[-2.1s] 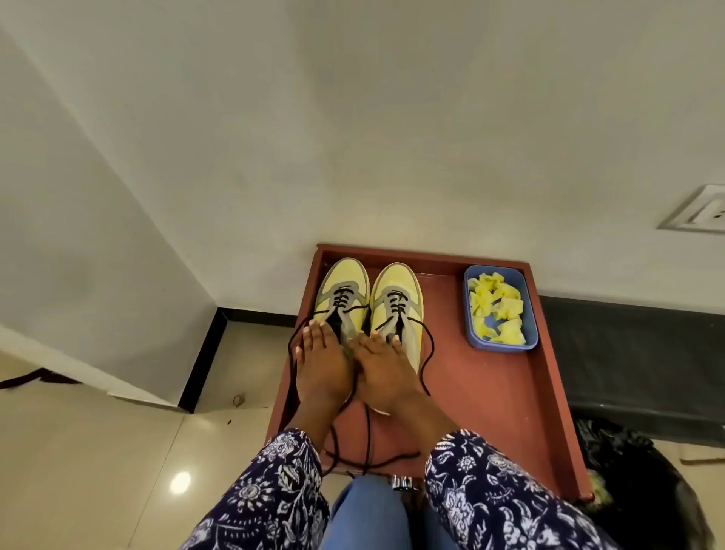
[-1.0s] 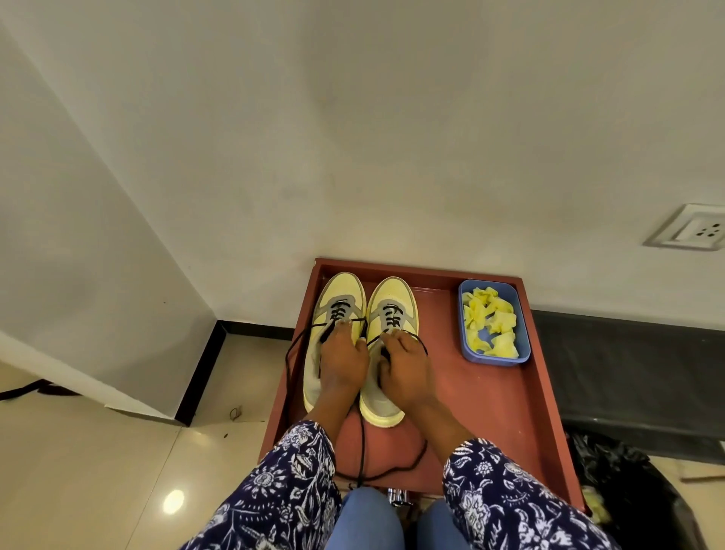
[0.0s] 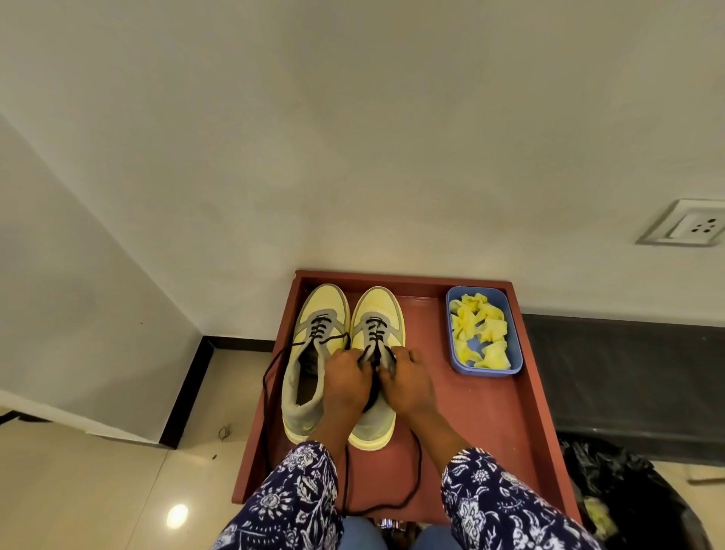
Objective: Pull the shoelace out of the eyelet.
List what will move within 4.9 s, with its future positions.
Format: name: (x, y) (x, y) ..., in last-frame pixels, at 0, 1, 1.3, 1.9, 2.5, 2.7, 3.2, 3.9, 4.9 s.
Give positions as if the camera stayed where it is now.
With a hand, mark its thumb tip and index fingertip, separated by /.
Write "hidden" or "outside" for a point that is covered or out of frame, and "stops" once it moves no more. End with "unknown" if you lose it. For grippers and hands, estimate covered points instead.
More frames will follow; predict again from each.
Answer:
yellow and grey sneaker: (315, 357) (315, 357) (315, 357) (315, 357) (317, 358) (315, 359) (317, 363) (343, 380) (342, 389)
yellow and grey sneaker: (375, 362) (419, 368) (422, 366) stops
left hand: (364, 357)/(362, 355) (407, 355)/(407, 358) (414, 355)/(412, 359) (410, 351)/(401, 347) (300, 347)/(295, 337) (299, 355)/(285, 339) (301, 356)/(301, 350) (329, 379)/(328, 373) (362, 351)/(362, 334)
right hand: (381, 365)/(390, 350) (434, 368)/(442, 358) (439, 367)/(446, 358) (428, 351)/(440, 341) (334, 356)/(347, 329) (319, 362)/(336, 328) (325, 368)/(329, 344) (357, 389)/(362, 377) (386, 357)/(389, 342)

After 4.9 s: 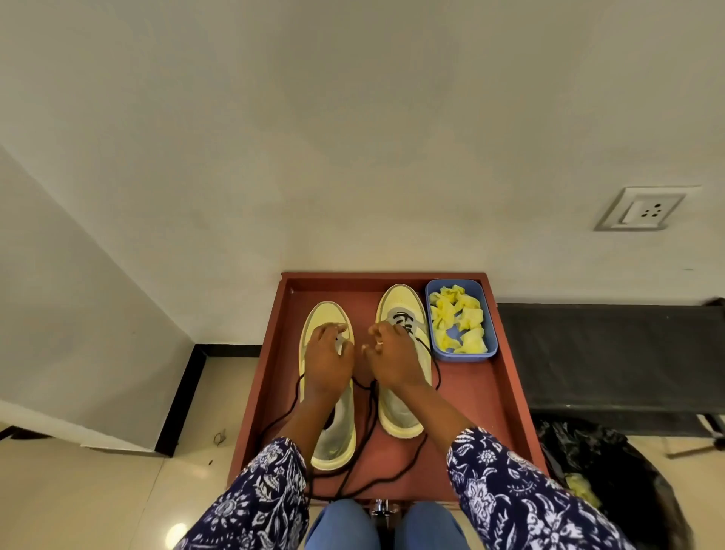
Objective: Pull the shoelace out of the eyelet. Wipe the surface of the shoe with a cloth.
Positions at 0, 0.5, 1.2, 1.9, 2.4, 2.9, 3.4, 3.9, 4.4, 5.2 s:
small yellow cloth wipe: (472, 341) (471, 341) (468, 340) (462, 320) (459, 293) (466, 305) (462, 318) (457, 325) (456, 328) (460, 331)
left hand: (345, 341)/(344, 326) (444, 328)/(444, 312) (468, 346)/(459, 331) (454, 319)/(449, 337) (443, 293)/(451, 299) (442, 307)/(453, 320) (454, 319)/(462, 322) (453, 329)/(453, 310) (450, 330)/(449, 318) (449, 328)/(449, 317)
right hand: (367, 346)/(370, 333) (455, 327)/(459, 312) (471, 350)/(470, 336) (477, 319)/(473, 313) (485, 288)/(480, 279) (480, 304)/(480, 303) (471, 324)/(469, 314) (462, 332)/(462, 329) (484, 327)/(481, 308) (498, 326)/(497, 322)

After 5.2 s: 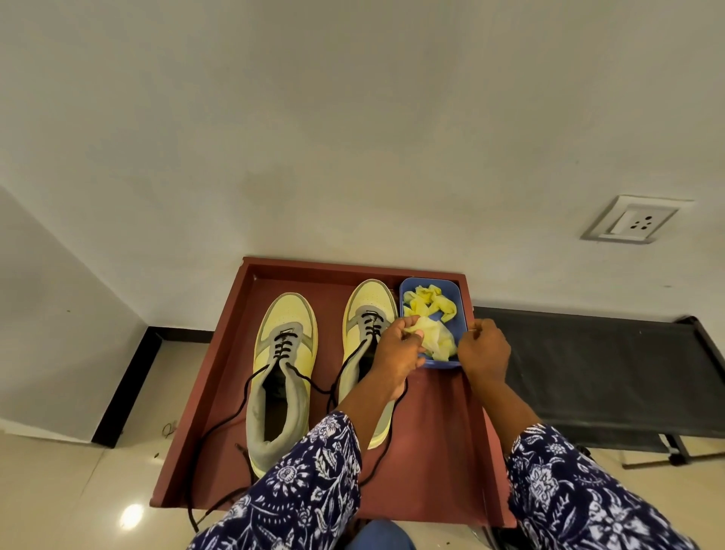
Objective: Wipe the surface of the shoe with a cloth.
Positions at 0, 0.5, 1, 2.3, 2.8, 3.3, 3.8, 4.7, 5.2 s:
small yellow cloth wipe: (432, 337) (418, 332) (342, 336) (313, 408) (299, 438) (296, 415) (299, 377) (302, 413) (296, 373)
left hand: (420, 333)/(421, 320) (404, 331)/(412, 318) (338, 336)/(334, 324) (251, 412)/(259, 401) (271, 445)/(248, 423) (278, 441)/(272, 414) (275, 426)/(274, 413) (277, 423)/(271, 422) (275, 425)/(270, 422)
right hand: (472, 333)/(471, 329) (434, 319)/(425, 319) (352, 332)/(347, 327) (311, 407)/(308, 395) (303, 447)/(304, 420) (303, 424)/(298, 420) (304, 381)/(299, 370) (305, 424)/(299, 401) (305, 383)/(296, 364)

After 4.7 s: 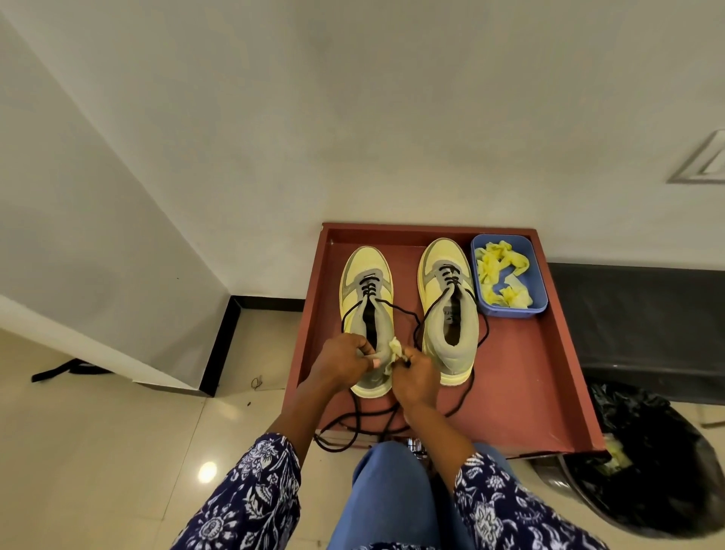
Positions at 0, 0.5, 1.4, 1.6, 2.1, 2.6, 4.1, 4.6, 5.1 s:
small yellow cloth wipe: (395, 352) (387, 318) (373, 384) (374, 382) (387, 375) (394, 360) (375, 385) stops
left hand: (379, 356)/(372, 357) (377, 359)/(370, 357) (379, 359)/(369, 362) (378, 360)/(368, 362) (378, 358)/(369, 358) (379, 356)/(370, 358) (358, 366)/(355, 367) (381, 349)/(361, 338) (383, 351)/(343, 313)
right hand: (400, 360)/(391, 342) (397, 326)/(385, 311) (369, 389)/(369, 390) (364, 384)/(368, 387) (381, 382)/(377, 378) (396, 375)/(386, 365) (377, 393)/(366, 390) (376, 388)/(371, 386) (365, 390)/(364, 385)

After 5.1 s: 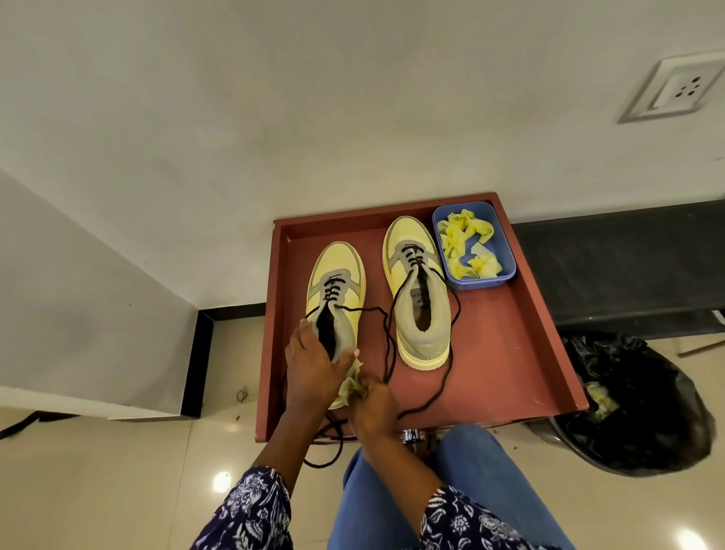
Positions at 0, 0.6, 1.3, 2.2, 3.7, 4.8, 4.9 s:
small yellow cloth wipe: (351, 381) (359, 332) (355, 365) (361, 318) (348, 301) (346, 349) (349, 356)
left hand: (353, 349)/(305, 316) (340, 343)/(315, 319) (338, 343)/(317, 319) (339, 344)/(320, 317) (334, 344)/(321, 318) (336, 343)/(314, 318) (337, 344)/(310, 319)
right hand: (342, 391)/(341, 385) (356, 347)/(354, 325) (351, 382)/(346, 361) (359, 329)/(349, 312) (351, 312)/(342, 304) (342, 374)/(343, 349) (347, 376)/(347, 352)

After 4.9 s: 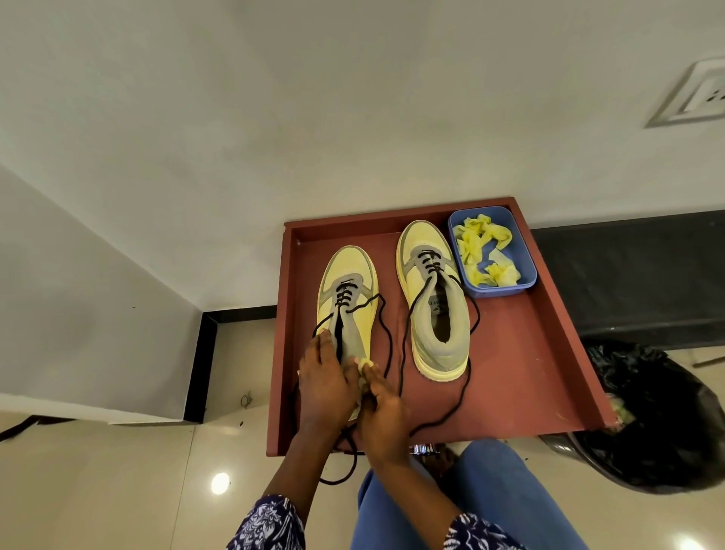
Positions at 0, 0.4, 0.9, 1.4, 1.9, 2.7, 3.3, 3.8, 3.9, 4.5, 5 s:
yellow and grey sneaker: (346, 323) (345, 323) (344, 323) (345, 323) (343, 327) (336, 348) stops
small yellow cloth wipe: (364, 366) (375, 339) (377, 308) (372, 365) (361, 404) (366, 343) (375, 365) (373, 278) (365, 293) (362, 341) (348, 304)
left hand: (353, 354)/(324, 326) (357, 356)/(320, 325) (358, 360)/(344, 335) (353, 357)/(341, 341) (349, 362)/(336, 351) (335, 390)/(325, 371) (344, 373)/(322, 357) (350, 358)/(319, 341) stops
right hand: (362, 387)/(362, 362) (377, 354)/(371, 334) (381, 321)/(375, 300) (373, 382)/(363, 368) (362, 406)/(347, 408) (370, 350)/(361, 338) (381, 365)/(372, 350) (380, 285)/(373, 271) (373, 296)/(364, 282) (365, 349)/(357, 334) (357, 308)/(349, 296)

